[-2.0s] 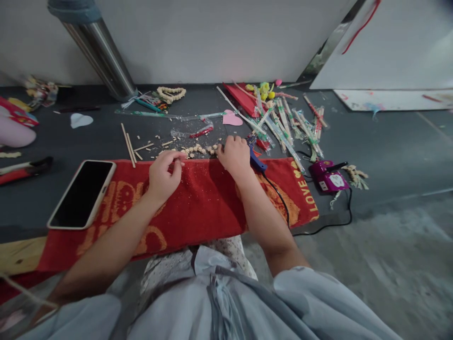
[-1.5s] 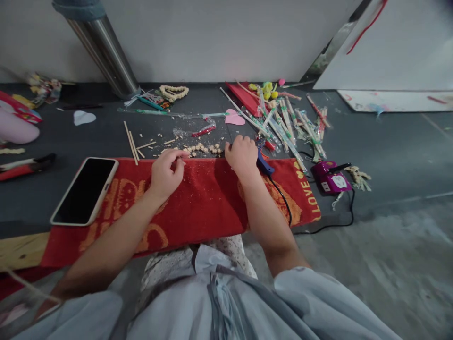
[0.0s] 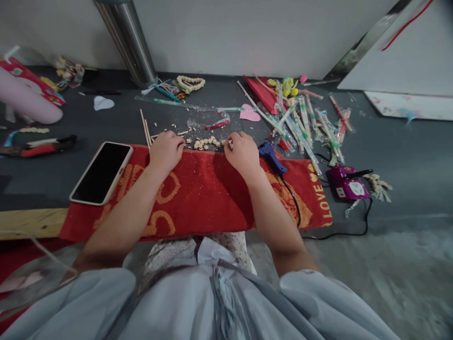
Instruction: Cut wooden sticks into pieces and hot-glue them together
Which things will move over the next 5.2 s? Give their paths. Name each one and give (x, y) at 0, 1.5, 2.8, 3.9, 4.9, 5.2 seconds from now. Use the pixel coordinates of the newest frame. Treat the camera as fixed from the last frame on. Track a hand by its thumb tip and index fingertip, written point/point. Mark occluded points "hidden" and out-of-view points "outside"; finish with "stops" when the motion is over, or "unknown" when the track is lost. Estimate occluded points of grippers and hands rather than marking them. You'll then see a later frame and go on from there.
blue hot glue gun: (269, 154) (268, 147) hidden (341, 145) (256, 121) (241, 123)
small cut wooden stick piece: hidden (202, 148) (207, 156) (204, 144) (184, 146) (184, 137)
left hand: (184, 144)/(185, 147) (205, 151)/(200, 154) (209, 158)/(204, 159) (203, 148)/(201, 147) (184, 145)/(182, 146) (186, 139)/(183, 141)
right hand: (228, 142)/(228, 142) (266, 146)/(271, 145) unknown

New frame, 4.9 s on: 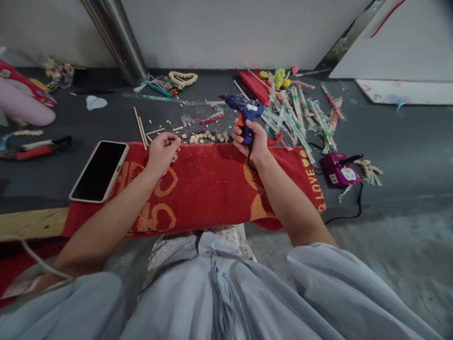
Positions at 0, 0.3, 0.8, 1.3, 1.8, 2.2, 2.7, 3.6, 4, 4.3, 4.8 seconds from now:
blue hot glue gun: (246, 110) (231, 110) (210, 121) (207, 126) (206, 126) (205, 126) (204, 127) (202, 128) (231, 124) (239, 140) (231, 146)
small cut wooden stick piece: (179, 141) (179, 132) (182, 131) (183, 133) (183, 134) (183, 134) (184, 135) (183, 134) (180, 130) stops
left hand: (180, 140)/(177, 141) (181, 134)/(178, 136) (185, 135)/(182, 137) (186, 136)/(182, 137) (187, 137)/(182, 139) (187, 136)/(181, 138) (187, 137)/(182, 138) (185, 135)/(181, 137) stops
right hand: (246, 113)/(236, 125) (229, 126)/(226, 132) (217, 139)/(217, 148) (214, 144)/(216, 154) (214, 145)/(217, 155) (214, 145)/(219, 157) (214, 145)/(219, 158) (214, 146)/(219, 158) (234, 141)/(241, 144) (254, 150)/(258, 141) (221, 128)/(220, 130)

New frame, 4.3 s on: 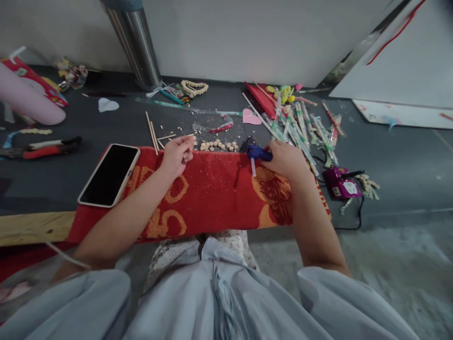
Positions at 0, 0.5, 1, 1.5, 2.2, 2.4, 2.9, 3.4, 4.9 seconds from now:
small cut wooden stick piece: (194, 137) (196, 138) (196, 138) (197, 139) (205, 146) stops
left hand: (197, 139)/(193, 142) (197, 139)/(195, 142) (197, 140)/(196, 142) (198, 140)/(196, 143) (207, 146)/(204, 147) (208, 148)/(205, 148) (207, 146)/(203, 147) (206, 144)/(202, 146) (204, 144)/(200, 147)
right hand: (263, 160)/(267, 152) (232, 137)/(230, 138) (219, 133)/(217, 133) (224, 133)/(221, 134) (212, 152)/(212, 144) (210, 152)/(211, 143) (210, 148)/(210, 148) (208, 145)/(209, 144) (204, 147)/(207, 147)

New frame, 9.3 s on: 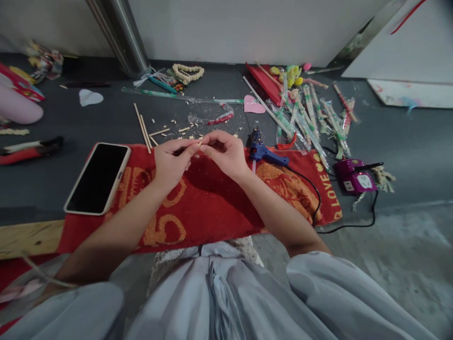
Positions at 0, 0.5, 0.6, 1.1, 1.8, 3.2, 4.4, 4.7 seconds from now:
right hand: (197, 147)/(201, 146) (197, 146)/(200, 145) (199, 145)/(201, 144) (199, 146)/(203, 145) (198, 147)/(203, 149) (201, 146)/(202, 142) (205, 148)/(202, 150) (206, 149)/(201, 150)

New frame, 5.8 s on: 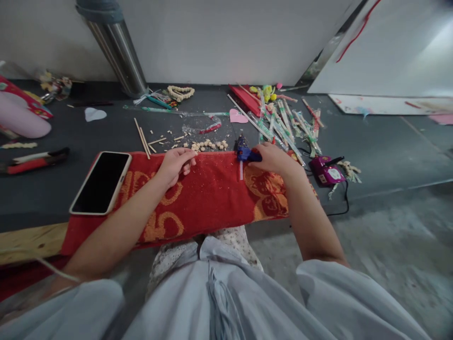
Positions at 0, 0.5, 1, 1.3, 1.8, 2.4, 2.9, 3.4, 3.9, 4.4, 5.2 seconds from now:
blue hot glue gun: (246, 153) (247, 146) (235, 124) (225, 132) (222, 137) (222, 137) (222, 137) (223, 137) (223, 136) (225, 136) (241, 142)
small cut wooden stick piece: (197, 153) (196, 152) (191, 148) (188, 145) stops
left hand: (198, 154)/(195, 156) (197, 154)/(194, 156) (191, 149)/(190, 153) (187, 146)/(188, 148) stops
right hand: (250, 163)/(253, 152) (252, 152)/(255, 148) (227, 134)/(232, 142) (223, 135)/(221, 149) (219, 143)/(220, 160) (219, 145)/(221, 160) (220, 145)/(223, 159) (220, 145)/(222, 159) (221, 145)/(222, 160) (222, 144)/(223, 160) (243, 151)/(244, 144)

